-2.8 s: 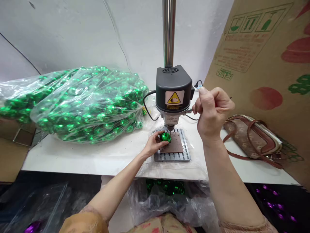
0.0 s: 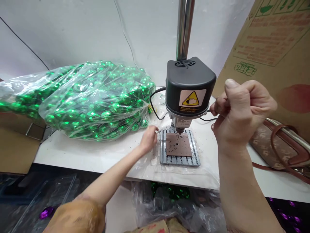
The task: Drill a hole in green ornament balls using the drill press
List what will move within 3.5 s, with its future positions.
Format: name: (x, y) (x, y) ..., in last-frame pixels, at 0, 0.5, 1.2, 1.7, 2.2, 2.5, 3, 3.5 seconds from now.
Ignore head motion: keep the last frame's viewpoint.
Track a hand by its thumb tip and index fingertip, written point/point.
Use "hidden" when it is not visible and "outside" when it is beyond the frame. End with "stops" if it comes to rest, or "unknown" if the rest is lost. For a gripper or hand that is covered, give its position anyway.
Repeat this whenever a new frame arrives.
shiny green ornament ball: hidden hidden (147, 126) (171, 137) (175, 139) (178, 141) stops
drill press feed lever: (214, 109) (213, 107) (212, 111) (215, 112) (217, 113) (217, 113) (214, 120) (212, 123)
right hand: (227, 83)/(230, 106) (225, 84)/(229, 108) (225, 88)/(229, 112) (230, 85)/(233, 110) (233, 87)/(232, 112) (231, 87)/(233, 113) (228, 115)/(231, 135) (221, 127)/(227, 142)

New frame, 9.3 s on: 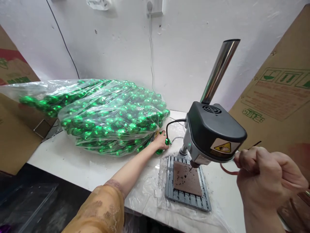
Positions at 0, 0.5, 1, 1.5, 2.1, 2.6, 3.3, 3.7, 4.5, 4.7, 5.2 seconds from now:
shiny green ornament ball: (159, 151) (160, 155) (154, 172) stops
shiny green ornament ball: (168, 142) (166, 145) (163, 154) (162, 155) (161, 159) stops
drill press feed lever: (237, 157) (240, 161) (242, 161) (242, 162) (243, 163) (241, 160) stops
left hand: (168, 147)/(167, 139) (170, 152)/(167, 142) (164, 162)/(164, 152) (162, 163)/(165, 148) (164, 157)/(164, 149) (152, 123)/(155, 114) (157, 110)/(158, 112) (159, 109)/(158, 110) (157, 113)/(156, 113) (161, 118)/(159, 113) (165, 116)/(164, 116)
right hand: (253, 150)/(261, 171) (256, 148)/(261, 171) (259, 149)/(262, 171) (259, 149)/(260, 171) stops

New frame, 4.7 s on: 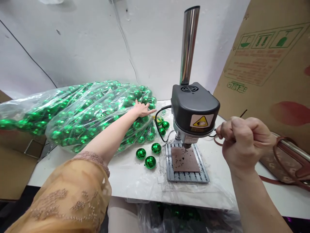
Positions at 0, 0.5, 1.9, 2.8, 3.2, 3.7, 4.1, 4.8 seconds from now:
shiny green ornament ball: (150, 162) (150, 162) (150, 162) (150, 162) (149, 168) (159, 167) (179, 159) (187, 159)
drill press feed lever: (219, 131) (219, 131) (221, 130) (219, 134) (220, 136) (222, 136) (225, 135) (224, 129)
right hand: (230, 121)/(237, 139) (231, 120)/(238, 138) (232, 119)/(237, 139) (232, 121)/(240, 138) (234, 123)/(243, 139) (236, 121)/(243, 139) (238, 119)/(241, 138) (232, 104)/(239, 125)

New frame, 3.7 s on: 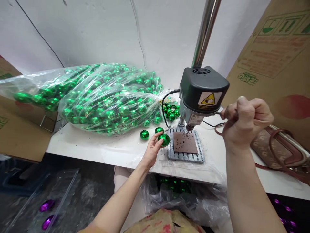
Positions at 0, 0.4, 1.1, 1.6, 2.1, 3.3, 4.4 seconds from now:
shiny green ornament ball: (164, 140) (180, 136) (187, 138) (188, 137) (187, 137) (188, 137) (181, 180)
drill press feed lever: (224, 114) (227, 113) (227, 108) (226, 104) (224, 114) (220, 120) (225, 110)
left hand: (164, 139)/(160, 133) (179, 136)/(172, 133) (188, 141)/(183, 133) (190, 142)/(184, 133) (190, 143)/(184, 134) (191, 143)/(184, 134) (179, 185)/(181, 173)
right hand: (240, 99)/(243, 116) (242, 97)/(241, 116) (239, 84)/(242, 105) (235, 80)/(242, 99) (241, 100)/(240, 121) (230, 122)/(234, 137) (240, 90)/(243, 109)

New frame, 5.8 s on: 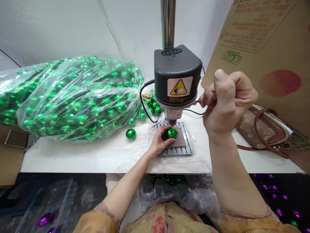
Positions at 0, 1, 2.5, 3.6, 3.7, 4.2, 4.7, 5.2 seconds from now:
shiny green ornament ball: (131, 134) (131, 134) (131, 134) (169, 132) (171, 133) stops
drill press feed lever: (203, 100) (200, 111) (202, 104) (205, 102) (204, 102) (204, 103) (201, 110) (200, 113)
left hand: (176, 138)/(171, 127) (177, 139)/(171, 128) (157, 177)/(163, 173) (172, 135)/(168, 125) (175, 137)/(169, 126) (177, 139)/(172, 127) stops
right hand: (217, 73)/(218, 98) (211, 111)/(217, 129) (217, 78)/(220, 102) (221, 76)/(217, 103) (221, 76)/(217, 103) (217, 83)/(219, 108) (212, 108)/(218, 125) (207, 118)/(214, 133)

